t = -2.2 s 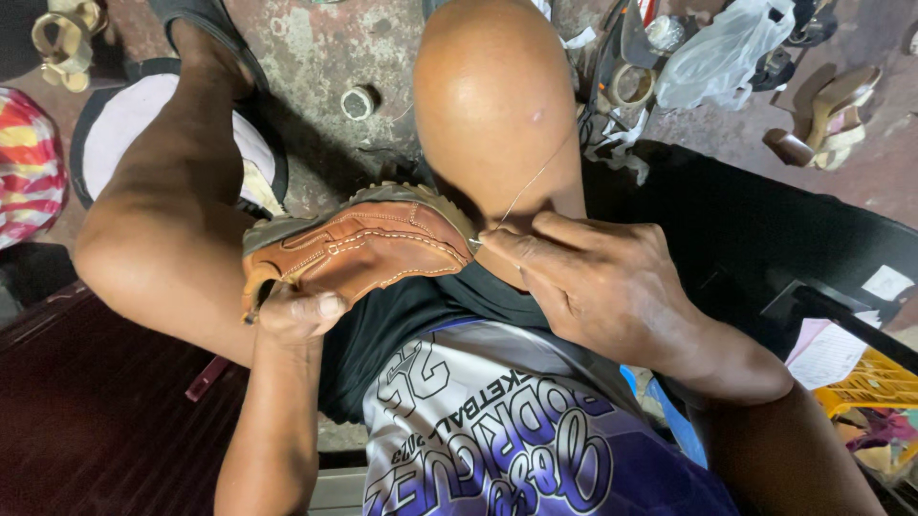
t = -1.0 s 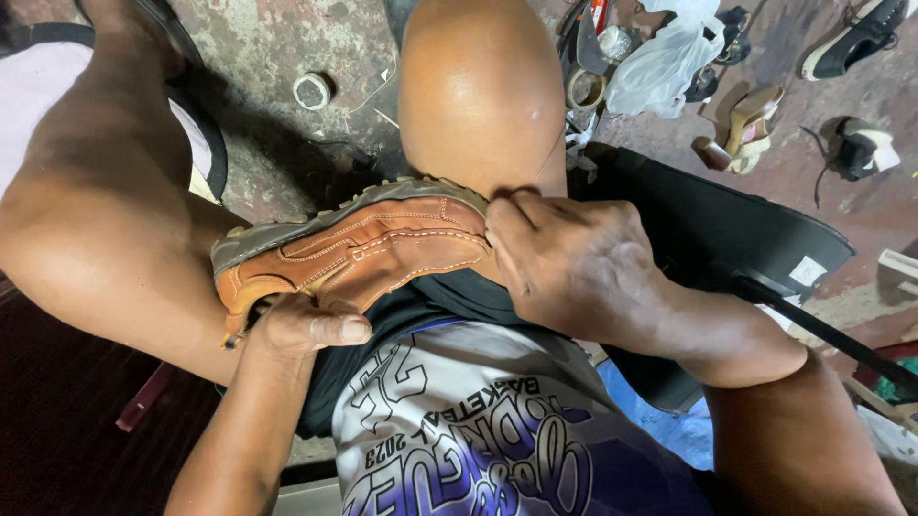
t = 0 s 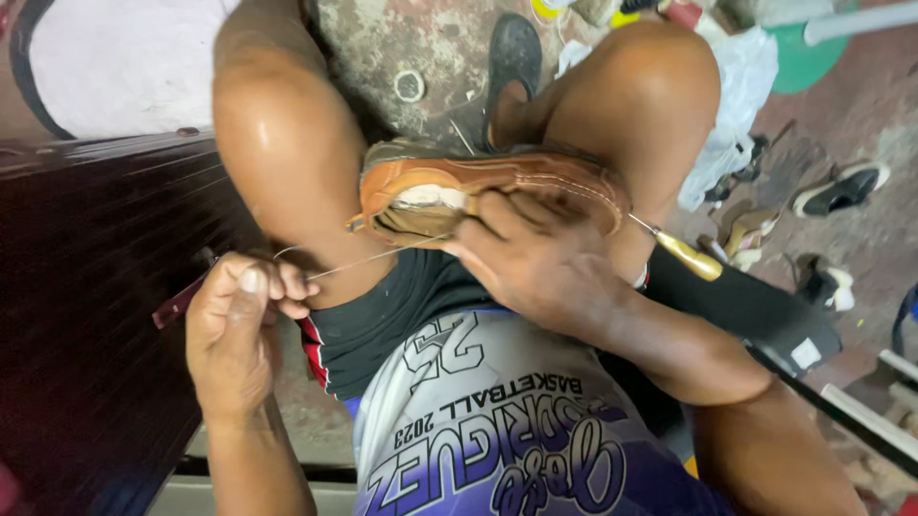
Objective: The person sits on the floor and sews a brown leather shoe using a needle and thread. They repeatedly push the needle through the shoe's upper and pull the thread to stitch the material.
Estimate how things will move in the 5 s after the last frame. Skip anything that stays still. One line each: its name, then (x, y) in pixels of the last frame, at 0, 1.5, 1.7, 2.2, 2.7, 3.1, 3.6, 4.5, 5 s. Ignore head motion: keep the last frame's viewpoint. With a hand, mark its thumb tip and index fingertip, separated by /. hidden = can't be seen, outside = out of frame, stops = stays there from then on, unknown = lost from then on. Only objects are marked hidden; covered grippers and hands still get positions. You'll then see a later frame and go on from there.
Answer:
brown leather shoe: (491, 191) (524, 200) (504, 203) (525, 205) (517, 212) (494, 225) (462, 231) (462, 222) (470, 222)
stitching awl with yellow handle: (680, 251) (680, 251) (680, 251) (680, 251) (680, 251) (680, 251) (657, 241) (618, 223) (626, 223)
thin sewing thread: (351, 264) (534, 255) (690, 208) (522, 261) (703, 209) (652, 212) hidden hidden hidden
left hand: (254, 272)/(278, 291) (454, 276)/(460, 284) (453, 261)/(454, 254) (440, 295)/(427, 280) (452, 271)/(448, 271) (458, 285)/(468, 252) (458, 272)/(472, 233) (471, 262)/(489, 219) (472, 254)/(490, 214)
right hand: (454, 253)/(473, 240) (498, 271)/(516, 256) (495, 280)/(509, 264) (498, 292)/(509, 275) (501, 292)/(514, 276) (489, 317)/(510, 297) (601, 288)/(625, 229) (634, 222)/(648, 212) (641, 224)/(647, 209)

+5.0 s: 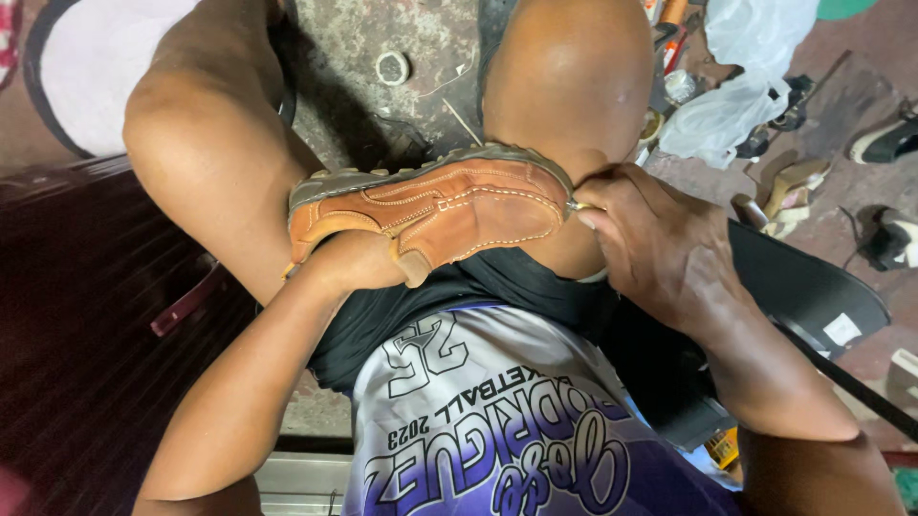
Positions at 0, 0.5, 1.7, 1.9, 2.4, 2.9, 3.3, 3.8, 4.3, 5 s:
brown leather shoe: (427, 215) (422, 218) (420, 218) (458, 210) (466, 203) (484, 194) (447, 209) (429, 214) (423, 219) (435, 205)
stitching awl with yellow handle: (577, 206) (582, 208) (680, 147) (685, 158) (699, 187) (714, 220) hidden hidden hidden (621, 204)
thin sewing thread: hidden hidden (610, 182) (617, 190) (623, 196) (641, 219) (606, 236) (622, 225) hidden hidden
left hand: (433, 248)/(449, 203) (425, 254)/(441, 214) (376, 275)/(380, 250) (393, 273)/(372, 245) (609, 187)/(611, 178) (603, 226)/(674, 143) (629, 252)/(677, 139) (648, 247)/(668, 119) (571, 255)/(587, 182) (387, 279)/(373, 260)
right hand: (584, 210)/(588, 193) (581, 221)/(597, 200) (652, 164)/(707, 165) (655, 184)/(707, 185) (606, 234)/(644, 216) (641, 227)/(658, 218) (728, 127)/(723, 121) (727, 176)/(714, 130) (656, 209)/(634, 169) (555, 204)/(595, 147)

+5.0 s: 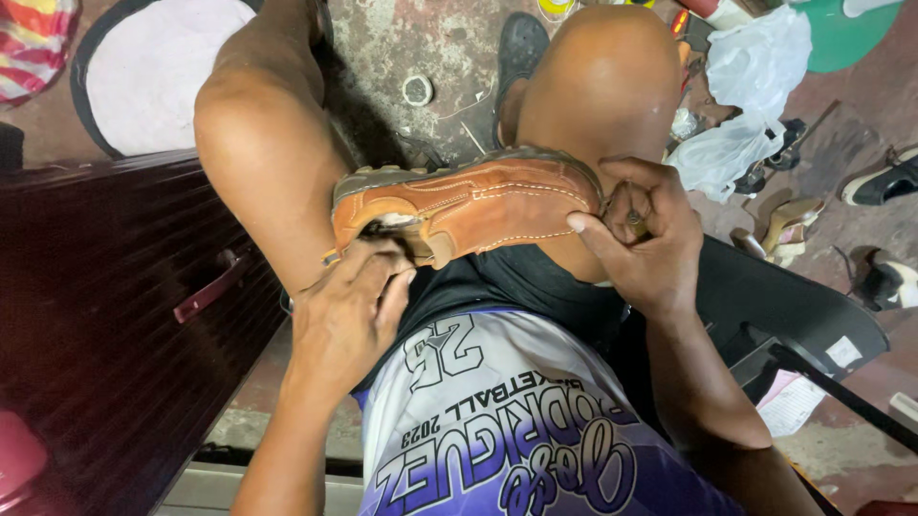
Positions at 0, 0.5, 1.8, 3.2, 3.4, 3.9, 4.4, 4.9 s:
brown leather shoe: (462, 211) (463, 211) (458, 213) (470, 211) (457, 217) (458, 220) (476, 229) (466, 228)
stitching awl with yellow handle: (634, 219) (633, 218) (628, 226) (661, 218) (628, 233) (640, 237) (653, 241) (669, 246)
thin sewing thread: hidden (415, 262) hidden (608, 181) (615, 191) (614, 178) hidden hidden
left hand: (411, 278)/(400, 259) (402, 276)/(389, 290) (400, 266)/(393, 274) (426, 261)/(423, 254) (404, 283)/(396, 288) (436, 262)/(455, 208) (469, 269)/(512, 210) (434, 262)/(496, 207)
right hand: (572, 217)/(612, 166) (571, 220)/(611, 170) (562, 225)/(603, 180) (636, 219)/(633, 237) (597, 213)/(605, 227) (621, 204)/(616, 225) (658, 222)/(653, 237) (621, 232)/(622, 236)

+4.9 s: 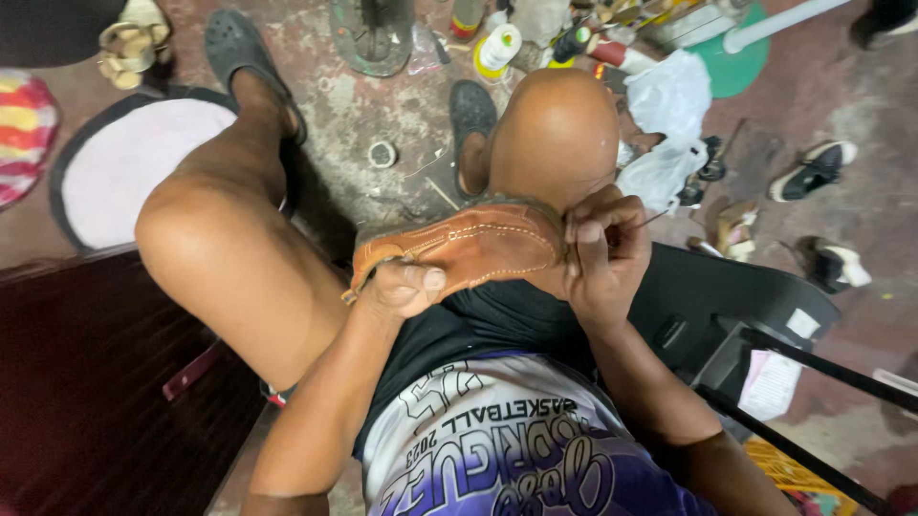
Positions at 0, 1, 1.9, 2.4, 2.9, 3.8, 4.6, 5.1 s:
brown leather shoe: (459, 248) (450, 293) (454, 255) (448, 251) (446, 239) (452, 240) (435, 247) (448, 244)
stitching awl with yellow handle: (631, 229) (647, 270) (579, 286) (579, 275) (586, 253) (582, 241) (592, 251) (646, 252)
thin sewing thread: hidden hidden (590, 209) (590, 209) (590, 209) (590, 209) (590, 209) (400, 300)
left hand: (435, 280)/(483, 229) (400, 336)/(459, 249) (392, 281)/(448, 219) (395, 289)/(431, 215) (420, 288)/(434, 210) (451, 311)/(497, 237) (448, 295)/(475, 239) (367, 300)/(381, 316)
right hand: (590, 223)/(592, 229) (690, 243)/(628, 250) (589, 301)/(580, 275) (593, 296)/(583, 269) (611, 277)/(596, 250) (608, 255)/(593, 245) (575, 251)/(580, 245) (490, 325)/(444, 291)

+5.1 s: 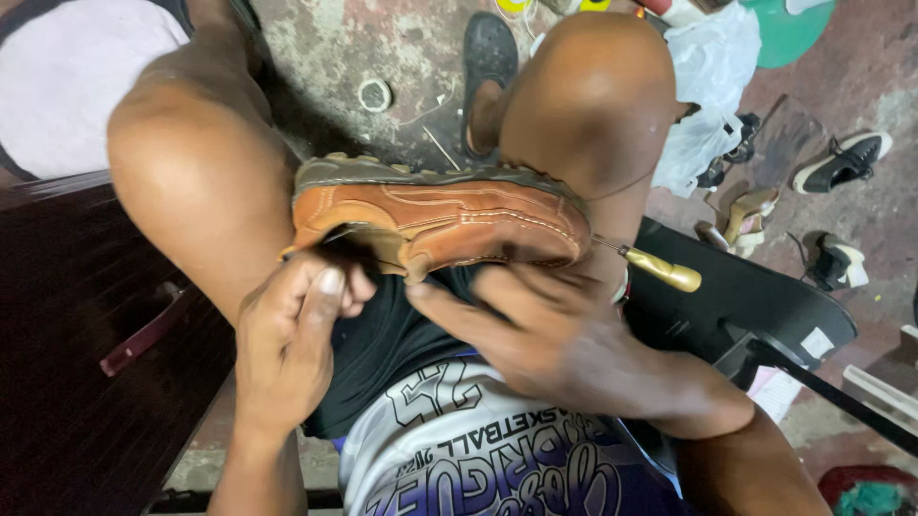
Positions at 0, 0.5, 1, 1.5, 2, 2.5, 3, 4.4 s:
brown leather shoe: (438, 219) (481, 168) (521, 166) (485, 192) (441, 213) (422, 238) (413, 234) (412, 235)
stitching awl with yellow handle: (657, 267) (657, 267) (657, 267) (657, 267) (657, 267) (657, 267) (670, 256) (592, 235)
thin sewing thread: (376, 269) (369, 262) (426, 224) (445, 251) (421, 255) (575, 193) (582, 190) (584, 188)
left hand: (331, 280)/(349, 298) (219, 307)/(189, 285) (383, 244)/(364, 211) (419, 269)/(419, 253) (402, 274)/(406, 262) (413, 289)/(430, 251) (416, 276)/(442, 232) (440, 255)/(453, 223)
right hand: (480, 321)/(428, 280) (484, 243)/(489, 221) (526, 233)/(538, 217) (488, 263)/(494, 249) (453, 289)/(448, 274) (455, 330)/(449, 315) (641, 264)/(653, 239) (588, 246)/(607, 242)

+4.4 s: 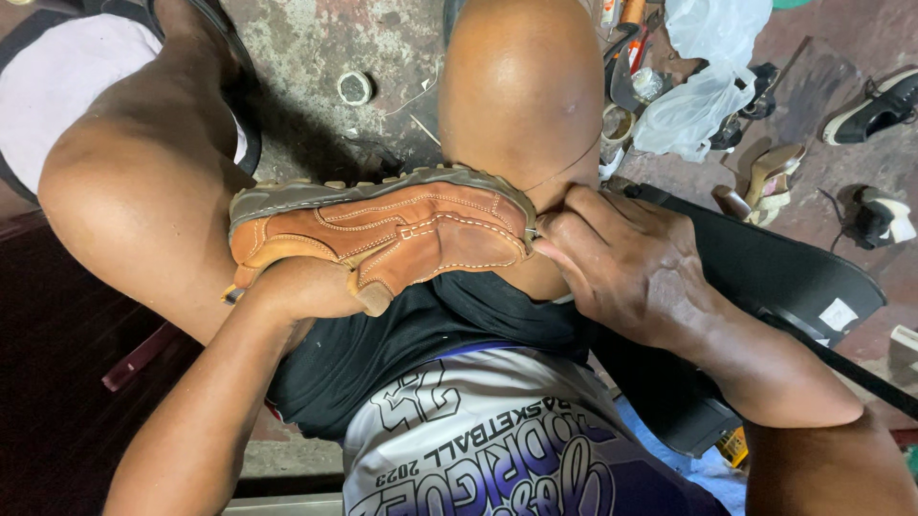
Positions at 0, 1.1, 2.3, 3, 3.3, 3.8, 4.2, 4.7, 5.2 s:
brown leather shoe: (380, 236) (382, 231) (385, 226) (385, 226) (385, 226) (345, 243) (339, 254) (383, 252) (402, 257)
stitching awl with yellow handle: (539, 234) (599, 215) (663, 191) (682, 149) (703, 216) (643, 209) (630, 211) (732, 206) (668, 186)
thin sewing thread: (567, 166) (582, 209) (589, 221) (616, 165) (582, 201) (581, 207) (562, 180) (671, 173) (609, 227)
left hand: (401, 259)/(416, 223) (387, 267)/(399, 230) (552, 289)/(548, 244) (518, 223)/(527, 158) (444, 166)/(443, 110) (601, 124)/(617, 78) (527, 130)/(547, 82) (586, 206)/(646, 115) (618, 237)/(679, 94)
right hand: (543, 243)/(560, 238) (568, 234)/(635, 223) (590, 234)/(690, 198) (639, 127)/(653, 127) (619, 232)/(650, 154) (540, 235)/(569, 184) (561, 202)/(563, 187) (740, 180)/(719, 179) (612, 181)/(623, 158)

